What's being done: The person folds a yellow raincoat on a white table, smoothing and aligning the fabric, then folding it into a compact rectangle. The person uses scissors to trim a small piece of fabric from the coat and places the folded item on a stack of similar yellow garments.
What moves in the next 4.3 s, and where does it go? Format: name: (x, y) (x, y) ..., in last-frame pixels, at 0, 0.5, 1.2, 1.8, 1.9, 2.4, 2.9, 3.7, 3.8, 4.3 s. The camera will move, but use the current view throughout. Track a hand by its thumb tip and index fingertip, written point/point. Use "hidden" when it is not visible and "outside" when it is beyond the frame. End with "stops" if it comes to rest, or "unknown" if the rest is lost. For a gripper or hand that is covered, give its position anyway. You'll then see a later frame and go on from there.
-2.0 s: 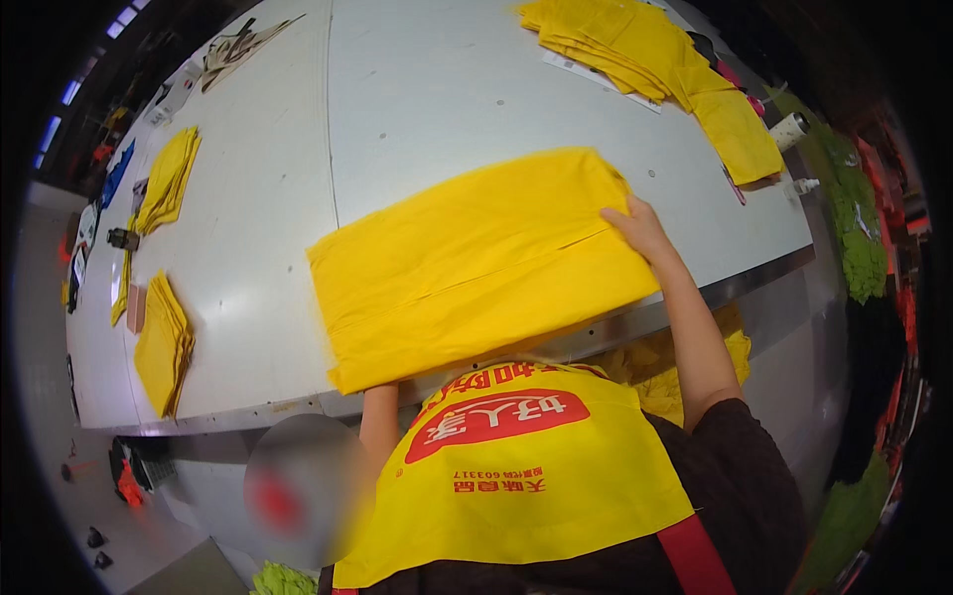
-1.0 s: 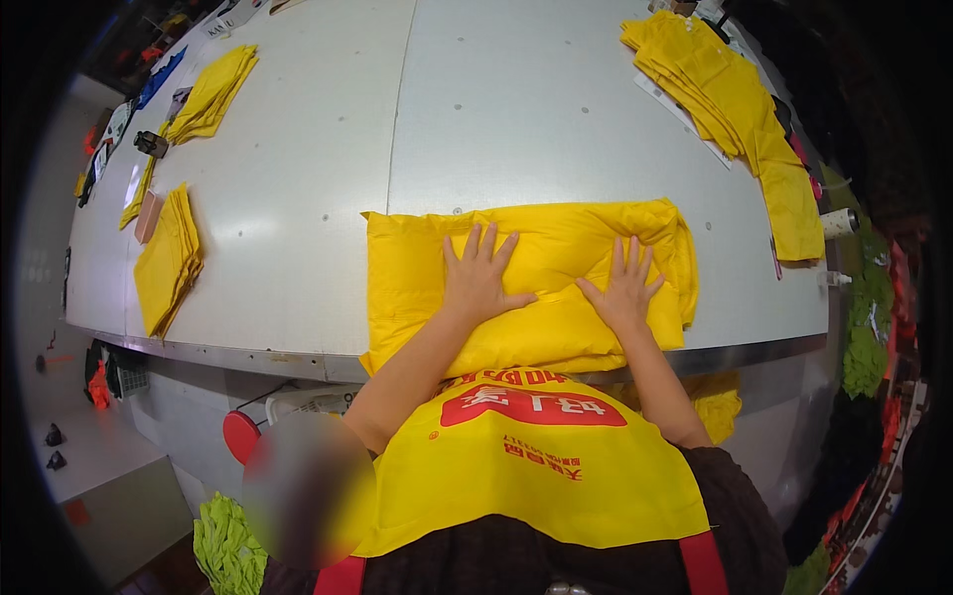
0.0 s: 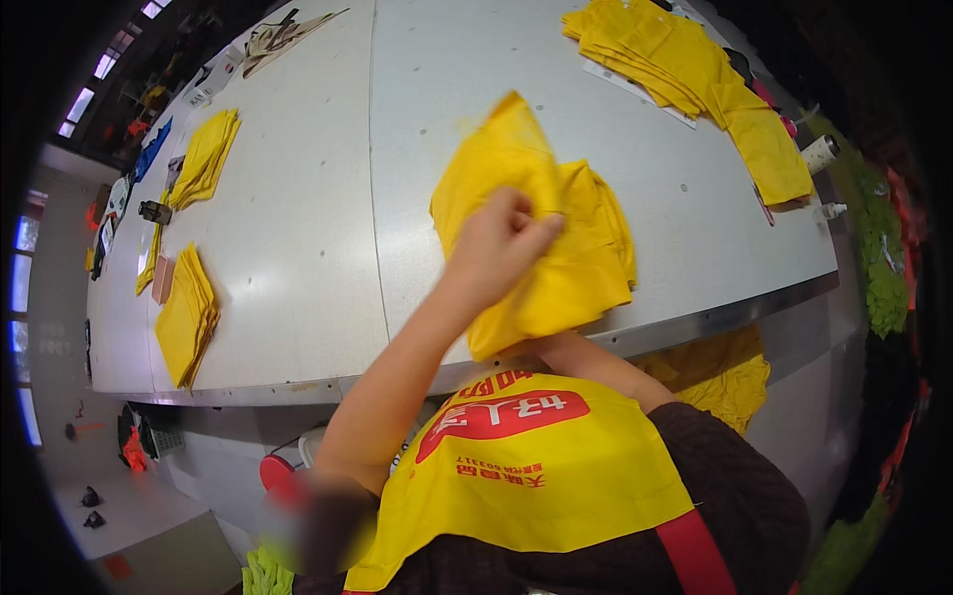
yellow raincoat: (543, 253) (549, 238) (511, 253) (508, 260) (508, 258) (513, 272) (515, 277) (545, 259) (548, 262) (546, 266)
yellow packaging pouch with printed label: (183, 317) (183, 317) (183, 317) (183, 317) (183, 317) (183, 317) (183, 317) (173, 327) (177, 321) (220, 303)
left hand: (536, 236)/(521, 211) (565, 281)/(552, 236) (513, 347)/(492, 308) (508, 325)/(513, 302) (508, 326)/(511, 304) (511, 320)/(508, 307) (512, 294)/(514, 279) (210, 304)/(203, 308) (207, 309)/(203, 316) (279, 295)/(280, 294)
right hand: (483, 267)/(480, 248) (505, 286)/(509, 264) (571, 262)/(567, 256) (530, 282)/(525, 274) (531, 281)/(526, 274) (501, 220)/(506, 231) (524, 310)/(498, 234) (555, 267)/(548, 235) (556, 267)/(551, 234) (552, 268)/(545, 239)

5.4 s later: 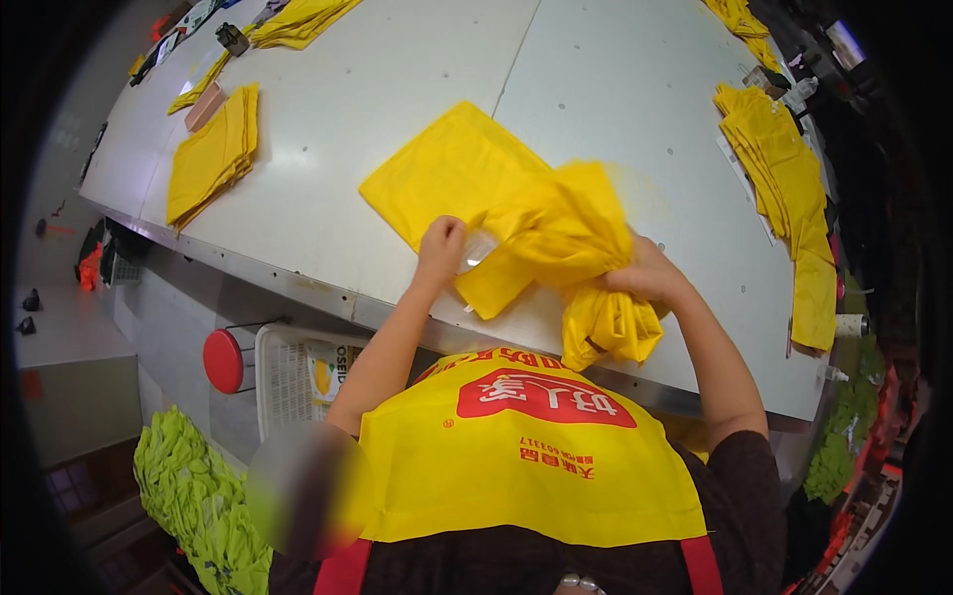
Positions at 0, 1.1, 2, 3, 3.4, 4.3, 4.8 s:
yellow raincoat: (588, 265) (562, 275) (533, 274) (556, 236) (545, 223) (583, 236) (600, 219)
yellow packaging pouch with printed label: (454, 186) (514, 128) (558, 161) (569, 160) (573, 153) (554, 139) (546, 122)
left hand: (460, 225)/(460, 227) (496, 278)/(461, 224) (484, 297)/(483, 289) (540, 281)/(533, 296) (532, 275)/(520, 287) (540, 195)/(547, 188) (542, 206)/(544, 198)
right hand: (604, 280)/(596, 233) (570, 238)/(568, 205) (567, 234)/(571, 208) (569, 262)/(597, 222) (559, 257)/(559, 222) (534, 207)/(538, 185) (513, 149)/(528, 117)

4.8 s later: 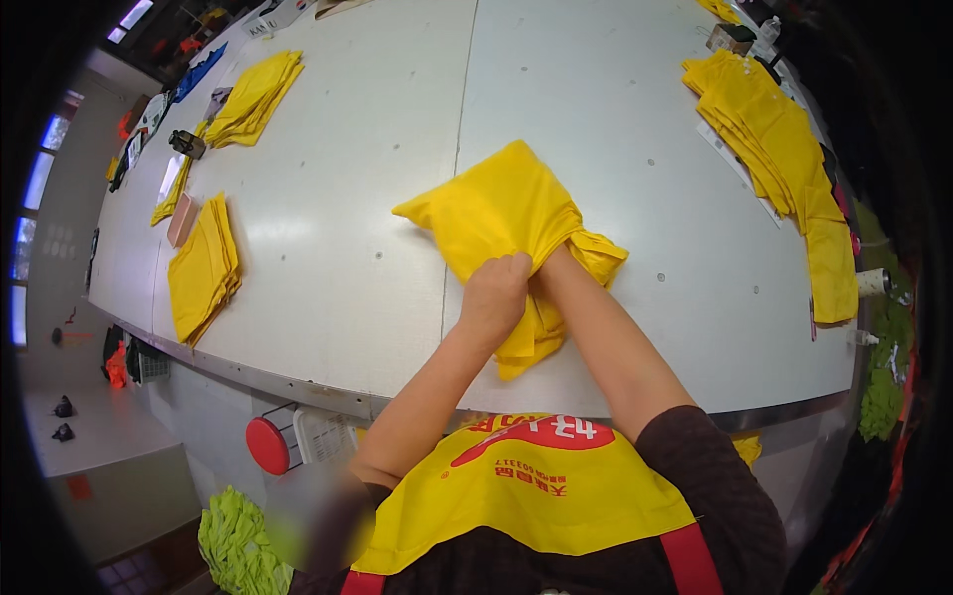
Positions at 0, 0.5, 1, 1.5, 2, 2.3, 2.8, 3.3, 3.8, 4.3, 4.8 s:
yellow raincoat: (588, 265) (589, 266) (586, 261) (548, 318) (583, 317) (516, 320) (529, 315) (467, 327) (460, 328) (481, 326) (508, 325)
yellow packaging pouch with printed label: (491, 216) (488, 207) (485, 220) (530, 226) (537, 235) (528, 235) (521, 233) (504, 234) (504, 242) (498, 253) (496, 248)
left hand: (521, 280)/(520, 273) (526, 261)/(514, 256) (525, 290)/(523, 275) (486, 313)/(479, 266) (556, 340)/(567, 305) (579, 347)/(589, 296) (552, 341)/(532, 289) (528, 333)/(527, 293) (526, 342)/(523, 310) (393, 316)/(382, 296) (446, 331)/(440, 319)
right hand: (481, 214)/(487, 174) (479, 233)/(482, 191) (479, 285)/(469, 245) (552, 301)/(553, 266) (628, 290)/(623, 285) (598, 292)/(593, 282) (570, 288)/(573, 288) (554, 298)/(555, 293) (547, 331)/(549, 309) outside (459, 362)/(440, 329)

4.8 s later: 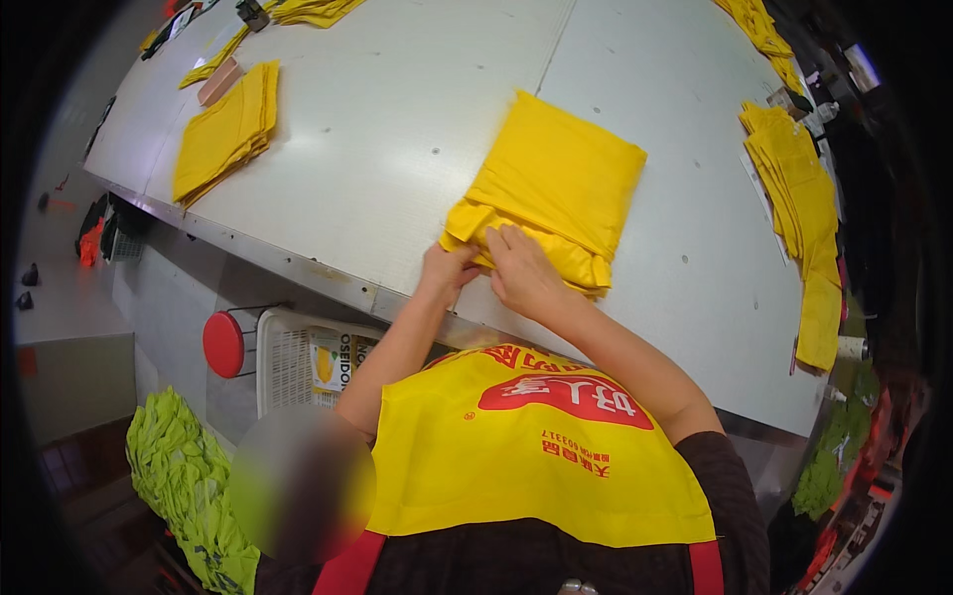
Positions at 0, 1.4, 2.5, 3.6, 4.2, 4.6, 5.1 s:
yellow raincoat: (543, 253) (532, 193) (515, 254) (522, 263) (525, 286) hidden hidden
yellow packaging pouch with printed label: (554, 178) (578, 162) (561, 195) (540, 204) (534, 219) (538, 226) (541, 236)
left hand: (476, 245)/(471, 234) (512, 256)/(516, 236) (503, 285)/(497, 278) (570, 329)/(571, 321) (515, 310)/(494, 300) (518, 289)/(515, 281) (559, 303)/(553, 296)
right hand: (496, 267)/(490, 227) (574, 197)/(551, 177) (536, 280)/(516, 263) (591, 285)/(570, 216) (566, 280)/(560, 256) (527, 280)/(529, 277) (608, 281)/(615, 272)

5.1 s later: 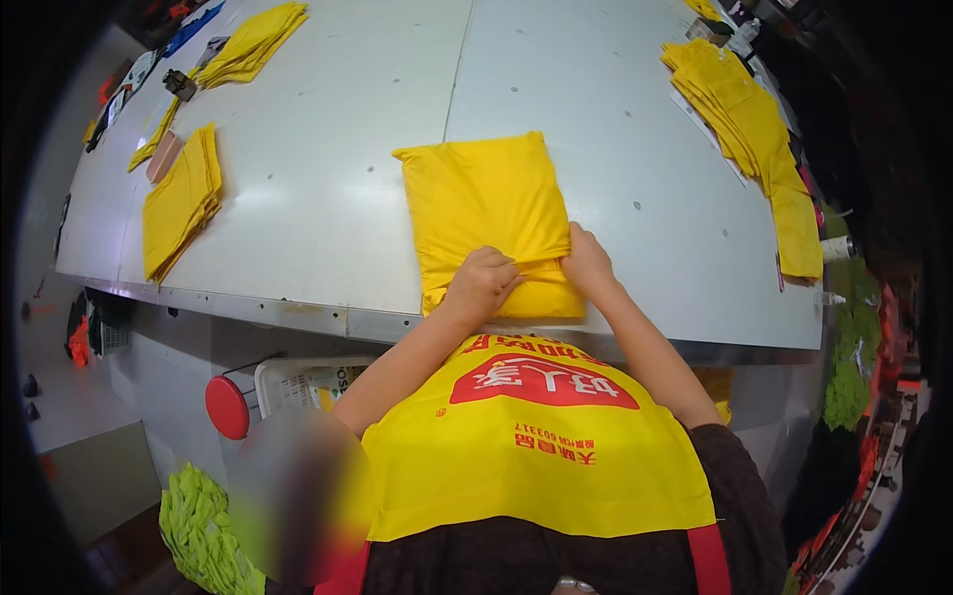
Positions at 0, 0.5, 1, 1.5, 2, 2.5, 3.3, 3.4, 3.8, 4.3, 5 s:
yellow packaging pouch with printed label: (488, 220) (493, 221) (485, 219) (492, 222) (499, 229) (500, 226) (507, 225) (502, 211) (442, 372) (413, 435) (367, 417)
left hand: (520, 279)/(512, 273) (520, 276)/(513, 273) (487, 277)/(484, 263) (437, 288)/(428, 281) (427, 285)/(428, 276) (425, 285)/(437, 280) (500, 314)/(498, 278) (493, 315)/(472, 281) (380, 463)/(390, 436) (384, 501)/(394, 489) (416, 491)/(419, 493)
right hand: (566, 247)/(572, 236) (583, 256)/(587, 267) (511, 270)/(522, 273) (472, 273)/(476, 269) (506, 282)/(512, 279) (479, 280)/(476, 277) (549, 216)/(536, 213) (551, 193)/(527, 188) (478, 347)/(465, 313) (385, 433)/(380, 409) (491, 452)/(493, 439)

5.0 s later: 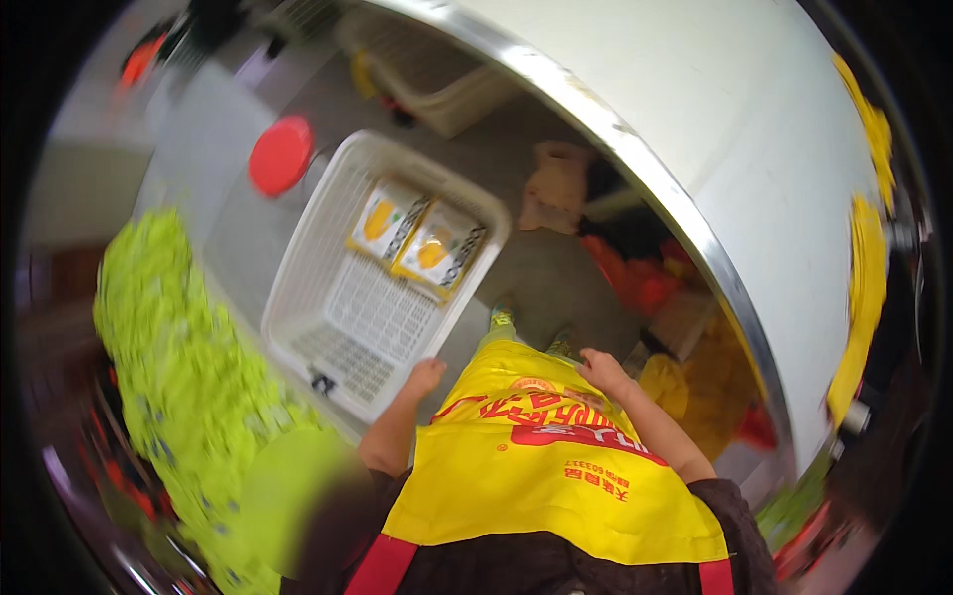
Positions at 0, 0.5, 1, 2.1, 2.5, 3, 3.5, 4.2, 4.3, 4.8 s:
yellow raincoat: hidden (663, 418) (665, 414) (775, 543) (760, 528) (781, 405) (755, 366) (772, 318) (771, 324) (803, 406)
left hand: (444, 365)/(439, 369) (617, 306)/(627, 297) (779, 322)/(788, 301) (693, 430)/(692, 427) (732, 489)/(746, 478) (830, 476)/(881, 420) (680, 93)/(676, 39) (754, 112)/(745, 118) (751, 169)/(743, 166) (799, 359)/(786, 290)
right hand: (578, 366)/(581, 355) (576, 439)/(577, 438) (639, 435)/(639, 433) (757, 545)/(764, 531) outside (698, 509)/(727, 441) (807, 539)/(809, 526) (831, 408)/(834, 387) (835, 407)/(839, 386) (717, 492)/(712, 465)

